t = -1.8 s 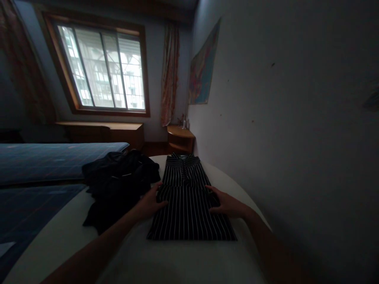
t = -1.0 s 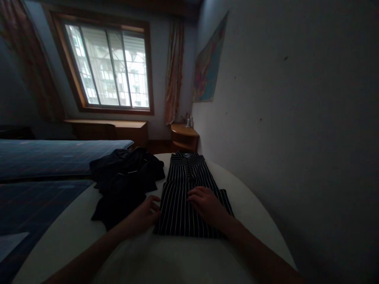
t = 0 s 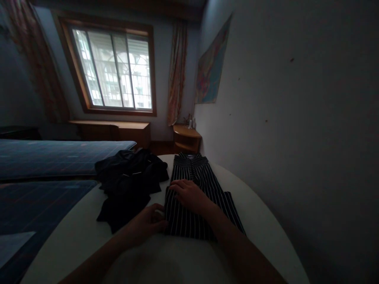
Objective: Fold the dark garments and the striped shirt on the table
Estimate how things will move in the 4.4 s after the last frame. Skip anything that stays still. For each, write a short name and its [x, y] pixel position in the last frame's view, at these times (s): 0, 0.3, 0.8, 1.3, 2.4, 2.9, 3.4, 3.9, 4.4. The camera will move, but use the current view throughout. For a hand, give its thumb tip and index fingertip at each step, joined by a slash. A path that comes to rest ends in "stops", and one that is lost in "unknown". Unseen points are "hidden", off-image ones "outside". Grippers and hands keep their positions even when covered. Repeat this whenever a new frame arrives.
black shirt with white stripes: [195, 193] [194, 193] [197, 195] [195, 225] [196, 225] [196, 225] [196, 226] stops
left hand: [166, 222]/[166, 214] [165, 215]/[165, 200] [176, 235]/[176, 239] outside [170, 283]/[177, 264] outside/[178, 265] outside/[188, 266] [188, 257]/[195, 245] outside/[182, 259]
right hand: [176, 195]/[171, 189] [203, 220]/[204, 211] [210, 239]/[210, 241] outside [238, 283]/[226, 281] outside/[231, 273] [223, 264]/[216, 260] [210, 254]/[206, 251] [234, 271]/[228, 264]

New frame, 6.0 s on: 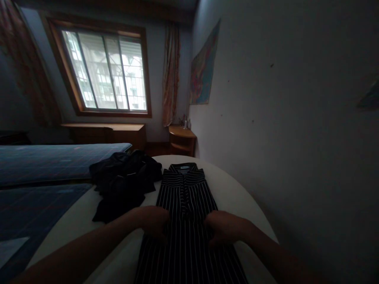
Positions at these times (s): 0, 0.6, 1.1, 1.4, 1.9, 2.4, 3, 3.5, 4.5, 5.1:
black shirt with white stripes: [187, 221] [187, 219] [187, 210] [187, 201] [187, 193] [184, 197] [185, 195] stops
left hand: [162, 244]/[163, 236] [170, 234]/[174, 231] [171, 187]/[176, 186] [171, 169]/[176, 169] [172, 161]/[176, 160] [174, 167]/[176, 161] [160, 189]/[159, 182] [158, 212]/[154, 201] [153, 225]/[156, 194] [155, 227]/[156, 200]
right hand: [214, 248]/[212, 238] [208, 238]/[207, 239] [204, 189]/[198, 187] [200, 171]/[195, 170] [197, 160]/[190, 157] [193, 166]/[188, 162] [203, 181]/[205, 176] [212, 197]/[212, 191] [224, 223]/[216, 191] [226, 218]/[216, 191]

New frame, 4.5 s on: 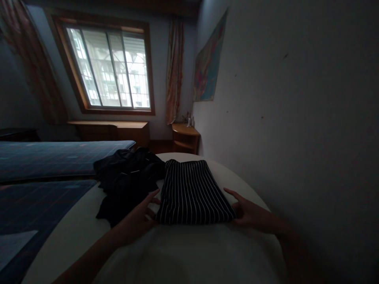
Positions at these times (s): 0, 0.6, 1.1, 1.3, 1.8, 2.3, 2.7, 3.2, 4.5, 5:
black shirt with white stripes: [191, 192] [192, 192] [192, 194] [192, 192] [192, 186] [192, 191] [191, 193] [192, 218] stops
left hand: [157, 223]/[160, 192] [160, 226]/[160, 197] [162, 236]/[164, 204] [163, 221]/[165, 197] [163, 203]/[165, 194] [165, 216]/[171, 206] [170, 230]/[184, 220] outside [164, 180]/[165, 173] [177, 195]/[178, 177]
right hand: [231, 224]/[222, 190] [234, 218]/[223, 190] [232, 220]/[221, 198] [229, 205]/[224, 197] [229, 186]/[226, 182] [229, 200]/[227, 197] [217, 228]/[203, 210] outside [205, 176]/[205, 179] [200, 189]/[198, 180]

